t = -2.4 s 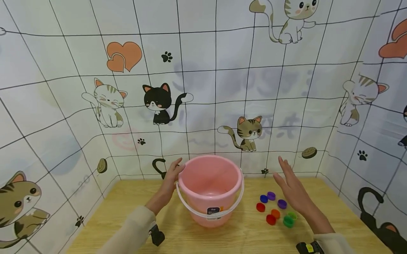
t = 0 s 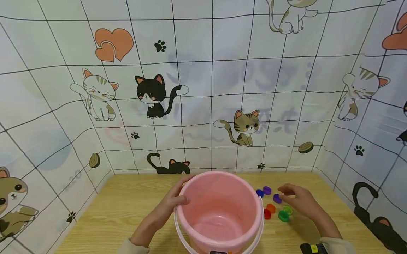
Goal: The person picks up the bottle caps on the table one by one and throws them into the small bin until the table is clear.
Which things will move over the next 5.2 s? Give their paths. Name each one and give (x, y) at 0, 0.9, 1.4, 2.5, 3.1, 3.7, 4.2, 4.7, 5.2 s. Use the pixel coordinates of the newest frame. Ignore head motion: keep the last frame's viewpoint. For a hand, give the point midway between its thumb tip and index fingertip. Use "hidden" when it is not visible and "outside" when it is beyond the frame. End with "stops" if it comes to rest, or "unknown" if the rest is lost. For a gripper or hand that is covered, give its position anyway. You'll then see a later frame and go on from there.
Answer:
lime green bottle cap: (287, 210) (287, 210) (287, 209) (286, 205) (284, 202) (284, 199) (282, 196) (281, 194) (280, 193)
right hand: (281, 193) (289, 207) (289, 209) (287, 204) (285, 201) (284, 198) (282, 197) (280, 195) (280, 194)

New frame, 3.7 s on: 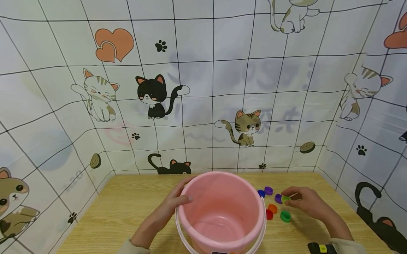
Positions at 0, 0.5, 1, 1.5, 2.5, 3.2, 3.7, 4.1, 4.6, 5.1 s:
lime green bottle cap: (286, 199) (284, 197) (283, 194) (282, 193) (278, 187) (278, 184) (274, 185) (271, 187) (266, 190) (258, 193)
right hand: (285, 198) (284, 197) (282, 195) (282, 194) (278, 187) (277, 186) (273, 188) (269, 190) (265, 192) (258, 195)

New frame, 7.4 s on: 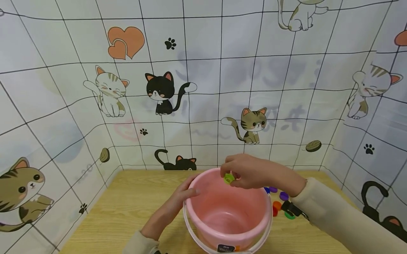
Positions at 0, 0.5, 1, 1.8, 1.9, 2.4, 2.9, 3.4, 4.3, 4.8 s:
lime green bottle cap: (229, 179) (229, 179) (225, 192) hidden hidden hidden hidden hidden hidden hidden
right hand: (229, 183) (229, 184) (230, 181) (273, 174) (279, 179) (288, 196) (290, 202) (291, 207) (290, 211) (291, 212)

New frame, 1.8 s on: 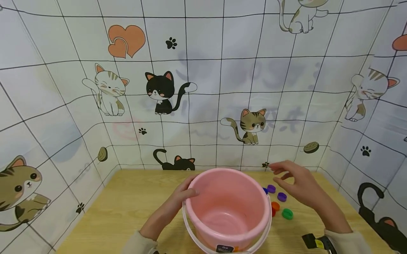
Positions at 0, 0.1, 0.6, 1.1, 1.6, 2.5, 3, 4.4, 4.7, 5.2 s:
right hand: (272, 175) (278, 179) (287, 197) (289, 203) (290, 208) (288, 211) (289, 213) (289, 212) (289, 211) (288, 208)

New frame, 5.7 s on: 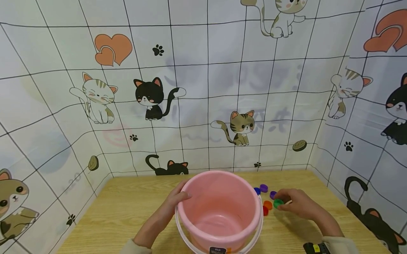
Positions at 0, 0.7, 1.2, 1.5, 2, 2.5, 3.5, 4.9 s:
dark green bottle cap: (278, 203) (277, 200) (277, 198) (277, 196) (275, 195) (275, 195) (274, 194) (269, 189)
right hand: (278, 205) (276, 202) (276, 200) (275, 199) (274, 198) (273, 197) (272, 195) (268, 189)

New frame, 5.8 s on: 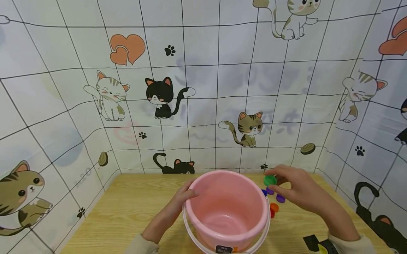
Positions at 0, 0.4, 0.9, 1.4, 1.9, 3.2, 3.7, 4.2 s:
dark green bottle cap: (270, 181) (264, 174) (250, 169) (239, 167) (226, 167) (224, 172) stops
right hand: (269, 183) (261, 178) (249, 172) (238, 170) (225, 170) (224, 177) stops

